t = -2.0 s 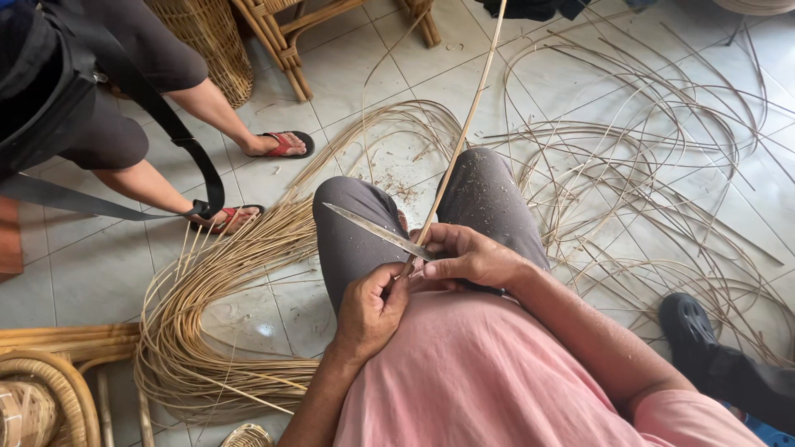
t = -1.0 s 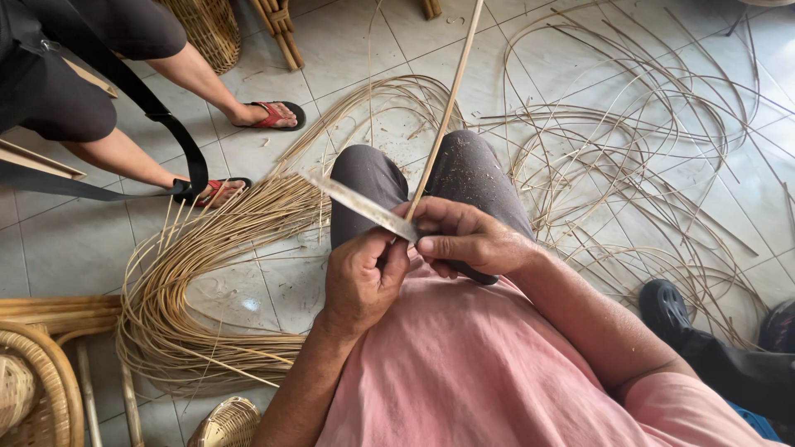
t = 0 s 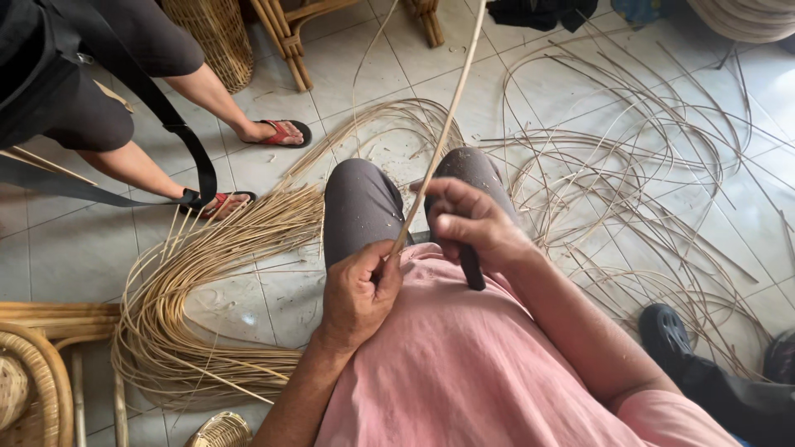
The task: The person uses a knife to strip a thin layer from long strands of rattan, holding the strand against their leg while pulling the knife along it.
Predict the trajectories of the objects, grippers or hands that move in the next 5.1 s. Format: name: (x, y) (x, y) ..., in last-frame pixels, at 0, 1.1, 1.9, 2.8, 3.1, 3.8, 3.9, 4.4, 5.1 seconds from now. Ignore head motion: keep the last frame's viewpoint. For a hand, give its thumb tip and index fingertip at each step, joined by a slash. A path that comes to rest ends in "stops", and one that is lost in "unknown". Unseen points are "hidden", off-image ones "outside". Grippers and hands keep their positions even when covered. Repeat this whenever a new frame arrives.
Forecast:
long knife with black handle: (462, 230) (447, 201) (436, 201) (448, 197) (445, 196) (404, 256) (439, 245) (507, 189) (470, 195)
single long rattan strand: (451, 114) (509, 44) (506, 38) (509, 38) (506, 37) (391, 46) (372, 49) (388, 63) (429, 50)
left hand: (395, 257)/(401, 251) (409, 264)/(409, 261) (409, 261)/(410, 259) (409, 259)/(412, 258) (410, 264)/(417, 258) (388, 248)/(393, 246) (381, 244)/(388, 244) (385, 248)/(389, 249) (398, 255)/(401, 258)
right hand: (438, 222)/(425, 192) (428, 213)/(427, 212) (422, 222)/(421, 218) (435, 217)/(437, 218) (432, 218)/(437, 223) (430, 277)/(415, 276) (437, 266)/(434, 264) (474, 208)/(484, 211) (455, 214)/(453, 222)

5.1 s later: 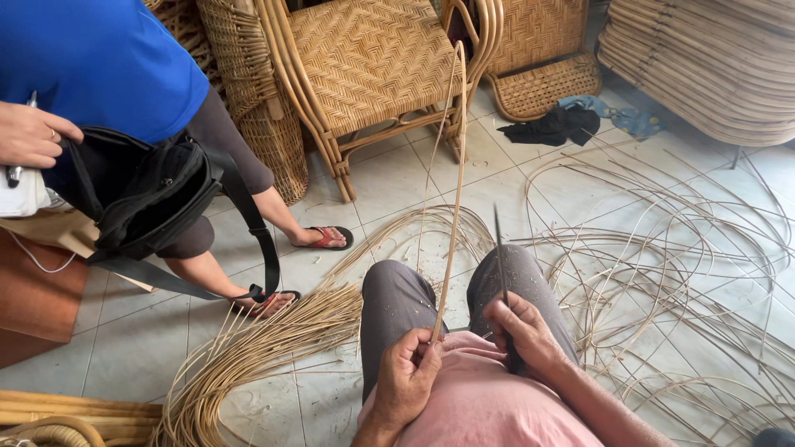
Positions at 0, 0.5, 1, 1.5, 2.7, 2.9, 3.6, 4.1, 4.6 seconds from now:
long knife with black handle: (504, 288) (436, 326) (498, 253) (481, 240) (449, 250) (487, 256) (507, 201) (453, 274) (453, 272)
single long rattan strand: (461, 174) (471, 195) (502, 215) (494, 206) (477, 218) (484, 215) (493, 189) (464, 185) (469, 181)
left hand: (441, 345)/(444, 348) (437, 345)/(439, 342) (435, 356)/(441, 355) (439, 356)/(432, 352) (400, 374)/(413, 388) (381, 402)/(390, 418) (415, 378)/(413, 389) (426, 366)/(427, 377) (427, 367)/(428, 377)
right hand: (492, 306)/(491, 314) (456, 340)/(430, 314) (499, 264)/(481, 249) (491, 264)/(469, 242) (446, 288)/(451, 275) (468, 236)/(471, 224) (476, 223)/(470, 201) (434, 294)/(426, 277) (434, 295)/(426, 279)

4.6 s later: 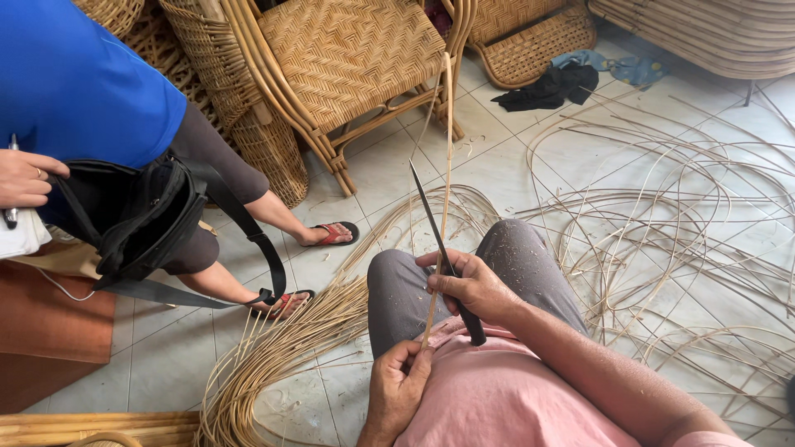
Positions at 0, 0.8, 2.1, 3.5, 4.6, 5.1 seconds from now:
long knife with black handle: (445, 255) (444, 256) (448, 251) (505, 215) (480, 231) (520, 221)
single long rattan strand: (450, 161) (449, 158) (452, 163) (490, 196) (463, 173) (519, 168)
left hand: (430, 350)/(433, 360) (431, 352)/(433, 362) (432, 349)/(436, 358) (449, 326)/(453, 324) (434, 265)/(427, 276) (408, 275)/(409, 280)
right hand: (428, 280)/(419, 265) (429, 282)/(420, 267) (433, 279)/(423, 262) (491, 239)/(477, 219) (459, 268)/(452, 241) (492, 247)/(487, 228)

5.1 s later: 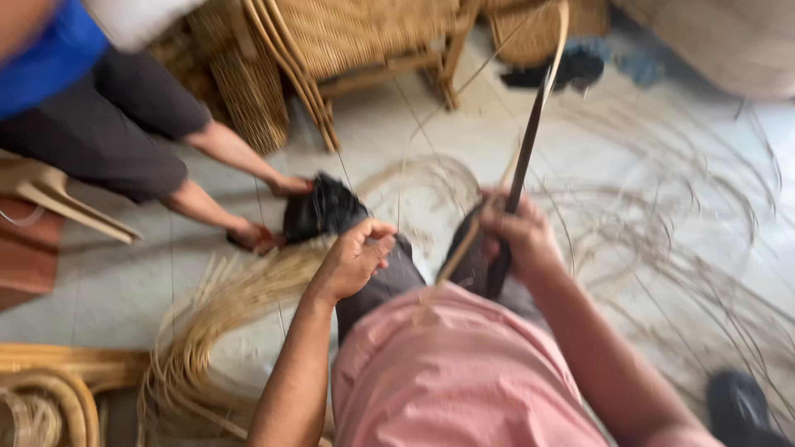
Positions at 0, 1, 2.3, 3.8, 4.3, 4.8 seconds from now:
long knife with black handle: (517, 189) (500, 179) (462, 231) (488, 207) (446, 274) (463, 260)
single long rattan strand: (527, 130) (529, 92) (443, 140) (499, 132) (481, 144) (494, 152)
left hand: (389, 231)/(389, 236) (396, 263)/(441, 255) (423, 240)/(422, 257) (381, 261)/(395, 241) (425, 278)/(430, 278) (407, 323)/(408, 324)
right hand: (483, 212)/(480, 192) (469, 202)/(468, 180) (442, 259)/(427, 241) (458, 222)/(459, 202) (448, 259)/(426, 249) (467, 251)/(455, 236)

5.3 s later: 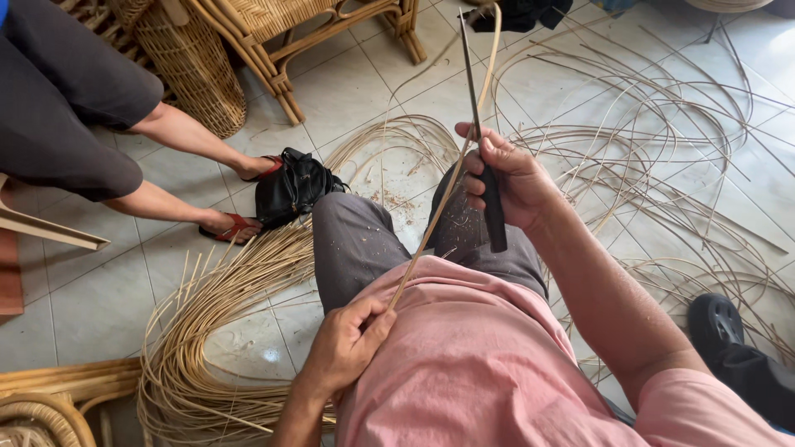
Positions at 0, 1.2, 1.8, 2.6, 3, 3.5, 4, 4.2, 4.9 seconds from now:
long knife with black handle: (479, 139) (427, 228) (506, 178) (445, 197) (430, 196) (417, 230) (406, 236) (405, 243) (402, 236)
single long rattan strand: (473, 127) (453, 121) (330, 124) (445, 112) (438, 118) (434, 116) (424, 118) (429, 114) (454, 121)
left hand: (393, 313)/(391, 323) (411, 251)/(412, 262) (351, 222)/(356, 226) (399, 278)/(397, 279) (403, 289)/(398, 288) (405, 246)/(406, 249) (400, 253)/(409, 249) (406, 242)/(417, 261) (401, 242)/(398, 254)
right hand: (482, 146)/(461, 129) (433, 248)/(439, 244) (483, 197)/(484, 204) (442, 213)/(423, 192) (441, 213)/(429, 191) (429, 245)/(412, 227) (416, 251)/(396, 218) (422, 259)/(402, 221) (416, 257)/(411, 221)

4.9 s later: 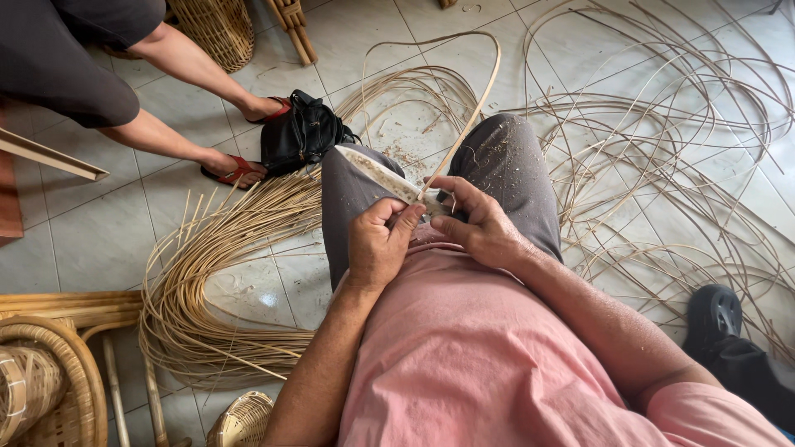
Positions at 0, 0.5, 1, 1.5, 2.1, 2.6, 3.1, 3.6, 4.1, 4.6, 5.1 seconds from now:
long knife with black handle: (420, 197) (422, 198) (509, 153) (433, 200) (456, 264) (526, 163) (493, 137) (476, 200) (459, 218) (538, 111) (504, 194)
single long rattan strand: (494, 72) (491, 66) (440, 78) (463, 73) (372, 94) (466, 33) (489, 71) (478, 65) (494, 59) (521, 105) (515, 90)
left hand: (420, 204)/(414, 216) (416, 213)/(422, 213) (393, 228)/(404, 223) (413, 212)/(423, 218) (375, 156)/(381, 152) (412, 163)/(421, 164) (431, 216)/(440, 210) (422, 228)/(423, 226) (431, 233)/(431, 231) (425, 266)/(429, 263) (433, 256)/(443, 235)
right hand: (432, 222)/(431, 183) (439, 217)/(431, 189) (487, 173)/(478, 149) (438, 224)/(442, 220) (463, 283)/(471, 276) (501, 185)/(509, 171) (469, 175)/(467, 175) (487, 197)/(462, 177) (472, 203)/(454, 191) (545, 117)/(514, 97) (497, 192)/(474, 175)

